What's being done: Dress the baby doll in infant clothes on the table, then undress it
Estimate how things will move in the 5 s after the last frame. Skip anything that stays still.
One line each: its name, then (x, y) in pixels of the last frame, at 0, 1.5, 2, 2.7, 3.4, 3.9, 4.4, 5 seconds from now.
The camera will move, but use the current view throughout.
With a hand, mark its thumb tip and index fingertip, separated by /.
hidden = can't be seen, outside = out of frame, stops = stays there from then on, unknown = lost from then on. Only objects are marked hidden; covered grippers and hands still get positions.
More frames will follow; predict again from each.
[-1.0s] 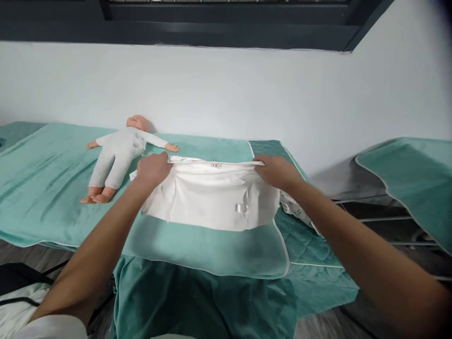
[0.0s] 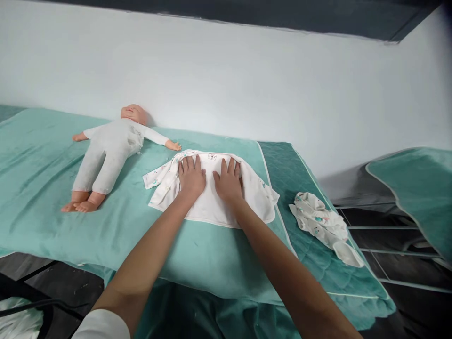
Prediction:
left hand: (203, 170)/(196, 155) (165, 187)/(160, 174) (160, 164)/(152, 153) (169, 195)/(167, 183) (167, 192)/(168, 194) (182, 197)/(182, 196) (156, 187)/(156, 181) (172, 190)/(172, 192)
right hand: (216, 172)/(224, 159) (203, 207)/(206, 192) (185, 172)/(189, 162) (179, 220)/(179, 198) (184, 159)/(192, 151) (195, 161)/(196, 159) (179, 168)/(176, 158) (186, 166)/(181, 163)

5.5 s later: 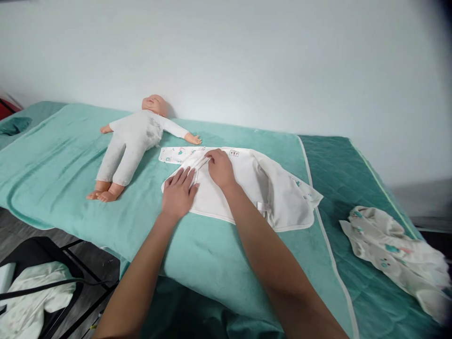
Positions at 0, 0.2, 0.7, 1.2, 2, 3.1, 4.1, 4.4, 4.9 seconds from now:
white patterned baby shirt: (237, 187) (237, 187) (240, 187) (239, 186) (233, 187) (235, 187) (230, 187) (227, 186) (232, 186)
left hand: (196, 185)/(197, 170) (190, 172)/(188, 161) (188, 151)/(187, 155) (188, 159)/(187, 154) (209, 171)/(209, 158) (255, 166)/(246, 158) (254, 168)/(253, 171) (262, 179)/(255, 171) (256, 174)/(253, 167)
right hand: (213, 159)/(202, 155) (209, 160)/(201, 156) (204, 160)/(201, 155) (210, 160)/(211, 152) (212, 170)/(210, 160) (259, 195)/(249, 183) (317, 170)/(320, 159) (313, 178)/(318, 176) (289, 171)/(284, 177)

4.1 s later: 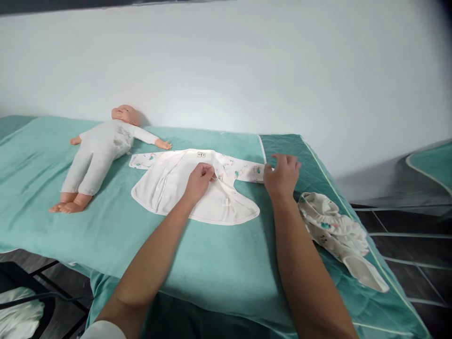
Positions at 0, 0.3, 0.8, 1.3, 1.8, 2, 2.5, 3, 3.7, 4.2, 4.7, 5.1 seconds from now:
left hand: (213, 168)/(213, 171) (221, 177)/(217, 171) (216, 173)/(214, 167) (203, 167)/(205, 164) (214, 175)/(208, 181) (213, 172)/(208, 178) (236, 192)/(243, 189) (235, 204)/(235, 208) (242, 225)/(239, 226) (244, 219)/(241, 216) (243, 220)/(249, 206) (244, 220)/(249, 212)
right hand: (269, 165)/(271, 156) (269, 173)/(274, 171) (241, 168)/(240, 174) (228, 180)/(222, 183) (227, 180)/(223, 182) (227, 180)/(224, 182) (227, 171)/(229, 167) (236, 172)/(240, 165) (245, 168)/(244, 163) (240, 170)/(239, 166) (240, 176)/(237, 173) (247, 169)/(241, 167)

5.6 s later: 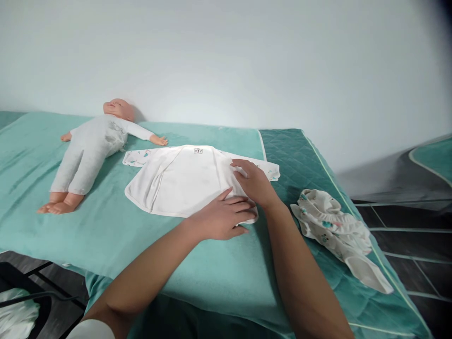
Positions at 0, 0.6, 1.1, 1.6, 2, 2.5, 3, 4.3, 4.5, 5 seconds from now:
baby doll: (93, 143) (93, 143) (93, 143) (93, 143) (93, 143) (93, 143) (100, 149) (191, 173) (190, 173) (195, 172)
left hand: (250, 231)/(257, 220) (263, 230)/(252, 225) (211, 197)/(214, 197) (164, 196)/(169, 183) (146, 218)/(157, 206) (92, 217)/(105, 204) (70, 160)/(80, 152) (173, 170)/(180, 167) (166, 165)/(172, 176) (165, 167)/(168, 169)
right hand: (238, 172)/(230, 165) (239, 168)/(235, 161) (214, 186)/(213, 170) (223, 210)/(220, 188) (214, 220)/(216, 193) (141, 200)/(149, 177) (118, 123)/(135, 118) (194, 129)/(207, 124) (187, 123)/(192, 117) (157, 156)/(160, 146)

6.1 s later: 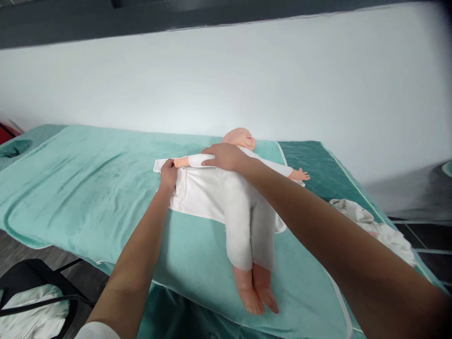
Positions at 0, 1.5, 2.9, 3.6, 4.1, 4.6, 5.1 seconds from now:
white patterned baby shirt: (219, 194) (214, 194) (224, 194) (226, 196) (226, 190) (225, 184) (221, 185)
baby doll: (245, 188) (244, 190) (245, 189) (238, 187) (232, 185) (225, 182) (226, 183)
left hand: (179, 164)/(179, 165) (182, 163)/(184, 164) (197, 166)/(196, 167) (202, 162)/(202, 167) (213, 149)/(210, 156) (228, 174)/(235, 175) (191, 208)/(196, 200)
right hand: (202, 162)/(202, 156) (201, 166)/(205, 161) (268, 166)/(269, 164) (258, 166)/(259, 156) unknown

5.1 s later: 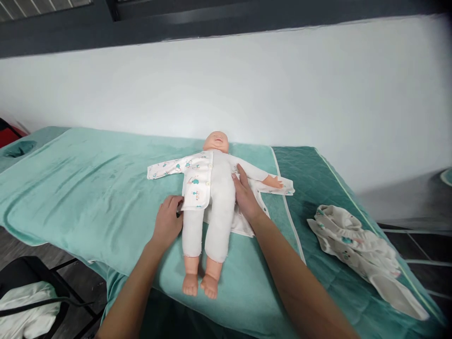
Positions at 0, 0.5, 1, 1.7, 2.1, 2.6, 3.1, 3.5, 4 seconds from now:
white patterned baby shirt: (212, 188) (211, 189) (214, 193) (225, 192) (228, 196) (226, 192) (223, 188) (222, 181) (212, 183)
baby doll: (212, 186) (212, 188) (205, 186) (203, 185) (204, 185) (200, 184) (202, 185) (205, 189) (205, 189)
left hand: (181, 210)/(186, 202) (175, 202)/(179, 206) (207, 172)/(206, 158) (252, 174)/(256, 173) (248, 168)/(254, 164) (242, 170)/(244, 171) (248, 171)/(250, 163) (233, 157)/(237, 157) (202, 152)/(206, 149)

